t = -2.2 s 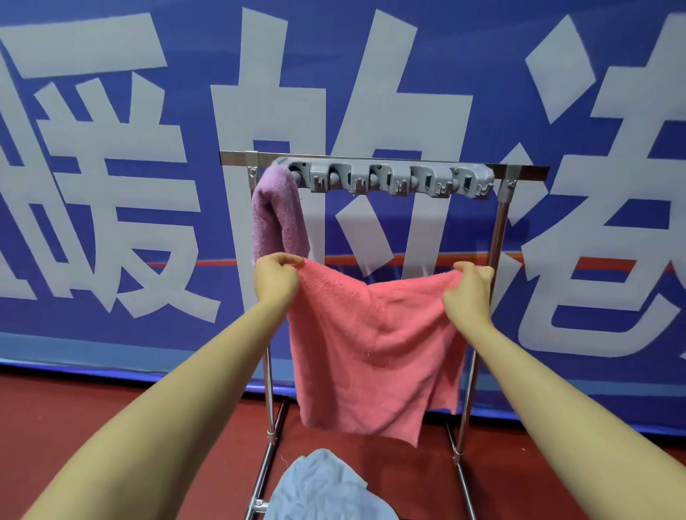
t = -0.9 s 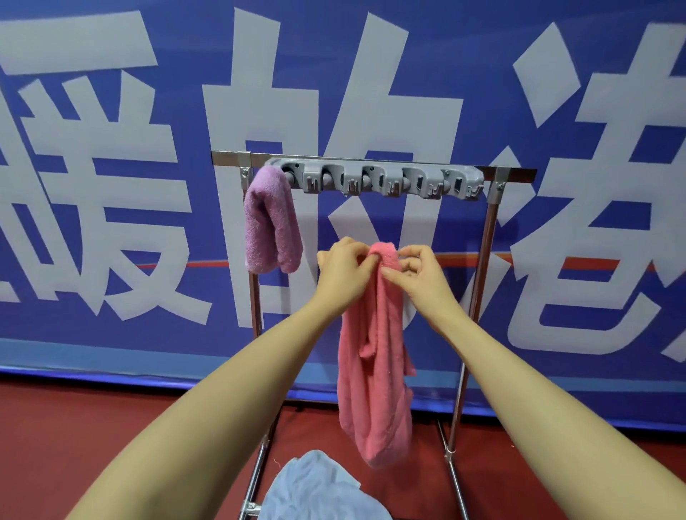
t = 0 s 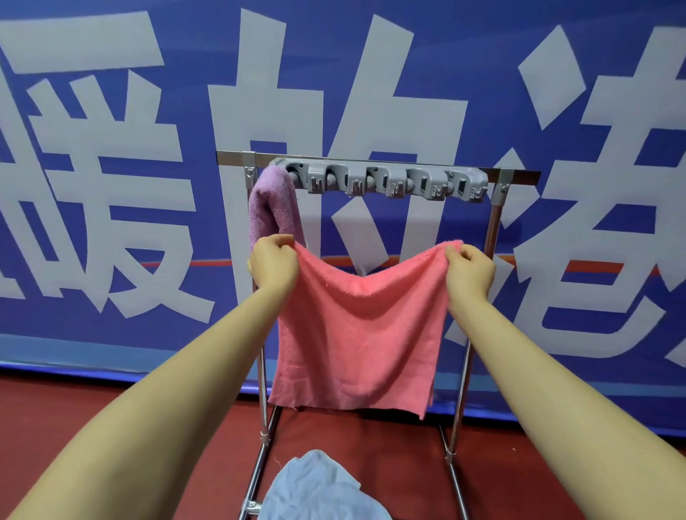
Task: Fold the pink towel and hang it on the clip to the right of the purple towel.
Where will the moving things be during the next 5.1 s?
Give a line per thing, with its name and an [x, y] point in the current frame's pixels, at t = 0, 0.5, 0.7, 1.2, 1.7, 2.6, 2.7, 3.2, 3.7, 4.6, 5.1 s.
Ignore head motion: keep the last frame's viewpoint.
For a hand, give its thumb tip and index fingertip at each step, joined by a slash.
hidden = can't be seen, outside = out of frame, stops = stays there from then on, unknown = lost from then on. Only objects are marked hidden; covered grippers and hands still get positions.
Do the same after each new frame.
pink towel: [362, 338] [365, 328] [361, 332] [357, 328] [353, 339] [351, 330] [350, 331] [351, 339] [344, 361] [358, 365] [353, 387]
left hand: [276, 252]/[292, 235] [267, 247]/[276, 235] [268, 253]/[282, 243] [258, 248]/[263, 249] [256, 265]/[269, 268] [248, 266]/[263, 269] [244, 267]/[259, 269] [241, 272]/[252, 277] [313, 271]/[326, 269] [358, 285]/[361, 278] [363, 290]/[344, 279]
right hand: [452, 249]/[448, 266] [464, 262]/[463, 241] [453, 270]/[454, 249] [452, 252]/[448, 252] [453, 270]/[445, 273] [463, 264]/[450, 267] [461, 264]/[448, 266] [460, 269]/[445, 265] [404, 283]/[384, 279] [369, 289]/[368, 288] [360, 300]/[365, 299]

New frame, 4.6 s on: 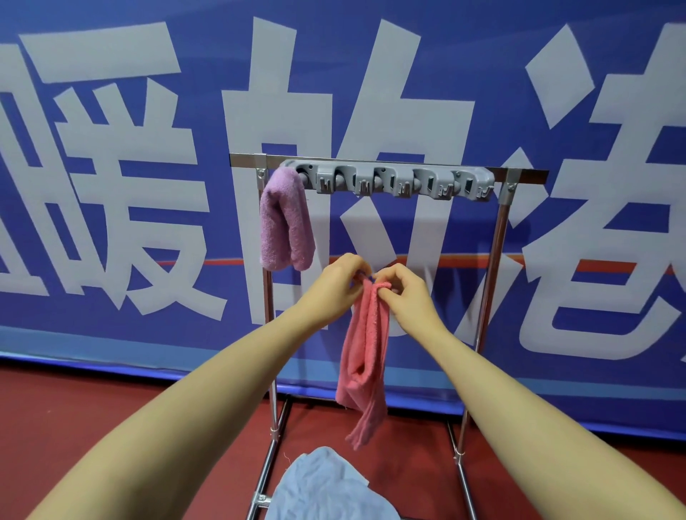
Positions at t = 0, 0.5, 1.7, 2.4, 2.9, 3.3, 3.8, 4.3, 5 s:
pink towel: [364, 359] [360, 379] [389, 356] [373, 343] [367, 334] [373, 341] [365, 343] [385, 372] [356, 344]
left hand: [365, 282]/[368, 275] [370, 286]/[352, 276] [361, 278]/[344, 277] [347, 263]/[338, 258] [341, 261]/[345, 260] [352, 262]/[344, 267] [365, 270]/[342, 263] [372, 284]/[380, 275] [363, 288]/[364, 282]
right hand: [375, 286]/[375, 285] [367, 296]/[372, 295] [435, 271]/[427, 264] [429, 262]/[422, 258] [428, 275]/[419, 273] [410, 278]/[411, 270] [371, 273]/[376, 277] [372, 279]/[374, 278] [386, 289]/[382, 287]

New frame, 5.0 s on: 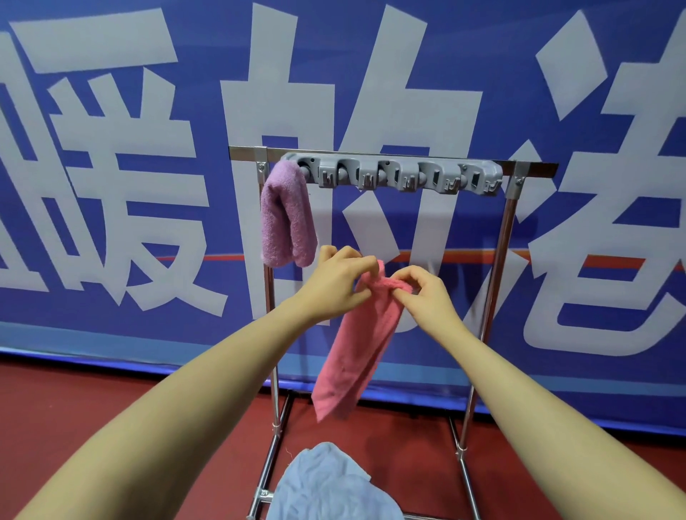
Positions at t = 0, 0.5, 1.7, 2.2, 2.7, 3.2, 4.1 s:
pink towel: [360, 343] [366, 371] [367, 340] [372, 307] [342, 309] [325, 293] [322, 260]
left hand: [367, 285]/[368, 279] [359, 301]/[366, 294] [362, 284]/[347, 254] [366, 284]/[362, 277] [327, 267]/[339, 255] [334, 240]/[326, 233] [323, 226]/[333, 213]
right hand: [391, 286]/[387, 285] [384, 292]/[370, 280] [393, 261]/[387, 254] [426, 236]/[424, 229] [358, 286]/[356, 247] [398, 233]/[381, 211] [362, 231]/[375, 207]

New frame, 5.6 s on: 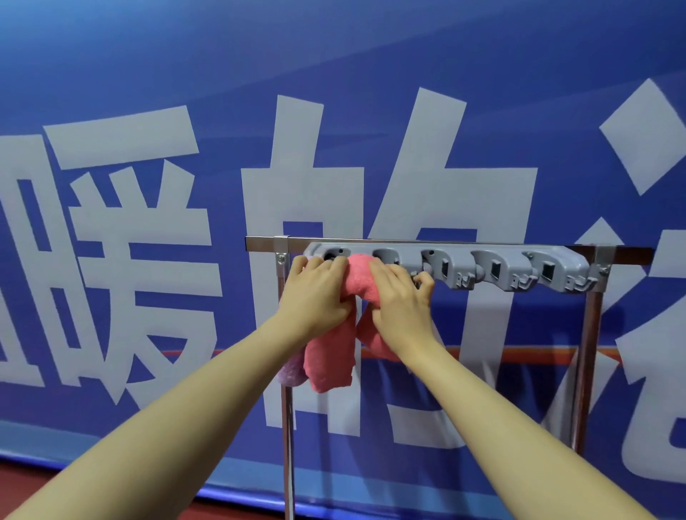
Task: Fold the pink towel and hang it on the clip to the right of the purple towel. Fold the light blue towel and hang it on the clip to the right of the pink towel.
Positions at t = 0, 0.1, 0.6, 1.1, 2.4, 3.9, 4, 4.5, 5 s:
pink towel: [343, 327] [342, 330] [344, 331] [342, 324] [367, 331] stops
left hand: [345, 293]/[344, 269] [349, 300]/[342, 278] [344, 298]/[342, 271] [294, 335]/[317, 308] [327, 427]/[340, 384] outside outside outside outside
right hand: [385, 314]/[374, 268] [381, 318]/[374, 271] [382, 317]/[366, 283] [323, 339]/[377, 286] [382, 427]/[391, 398] outside outside outside outside

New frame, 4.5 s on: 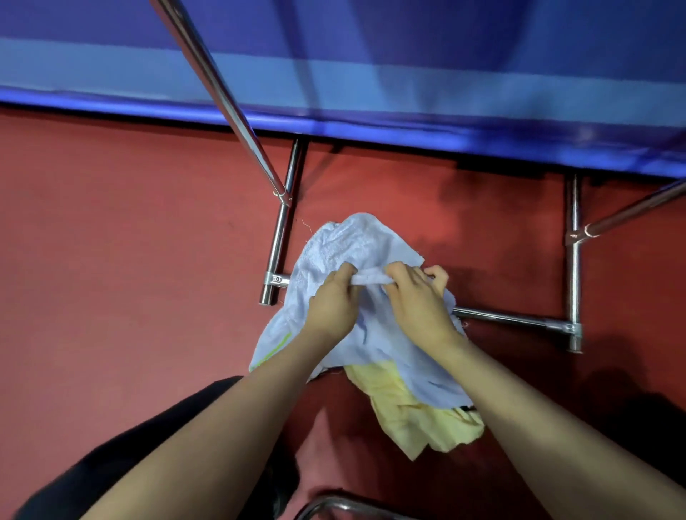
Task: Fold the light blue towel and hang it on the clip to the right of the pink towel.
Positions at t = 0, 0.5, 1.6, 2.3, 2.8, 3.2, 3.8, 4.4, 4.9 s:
light blue towel: [384, 332] [498, 422] hidden hidden hidden hidden hidden hidden hidden
left hand: [355, 279]/[356, 290] [428, 210]/[433, 189] unknown
right hand: [391, 281]/[387, 284] [552, 235]/[542, 230] unknown

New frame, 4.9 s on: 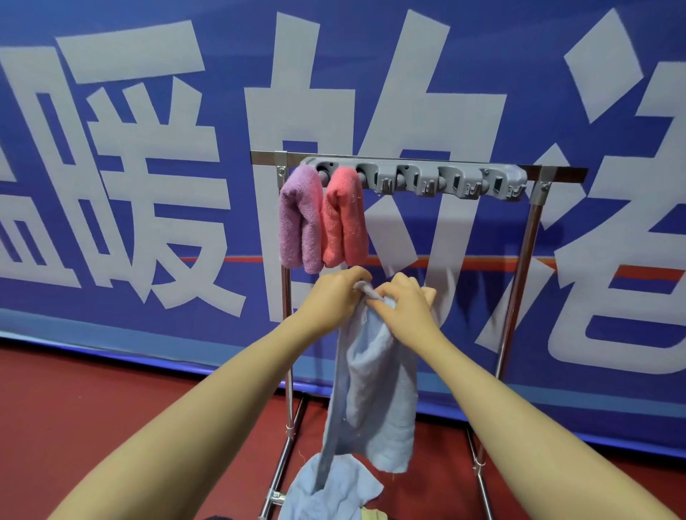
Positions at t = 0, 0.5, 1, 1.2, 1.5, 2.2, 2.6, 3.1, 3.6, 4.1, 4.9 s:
light blue towel: [374, 377] [390, 377] [365, 390] [365, 383] [383, 372] [357, 346] [374, 373] [365, 369] [368, 367] [365, 376] [358, 373]
left hand: [358, 289]/[368, 279] [358, 282]/[351, 300] [353, 296]/[366, 297] [390, 322]/[375, 307] [376, 291]/[376, 303] [345, 268]/[349, 279] [392, 294]/[379, 288] [375, 285]/[368, 302] [369, 276]/[374, 287] [369, 280]/[372, 297] [373, 281]/[372, 297]
right hand: [366, 291]/[368, 295] [388, 281]/[384, 290] [403, 304]/[387, 294] [390, 296]/[392, 285] [386, 283]/[381, 275] [388, 282]/[392, 303] [384, 275]/[380, 285] [410, 280]/[404, 291] [393, 284]/[391, 297] [393, 289]/[387, 292] [387, 291]/[379, 290]

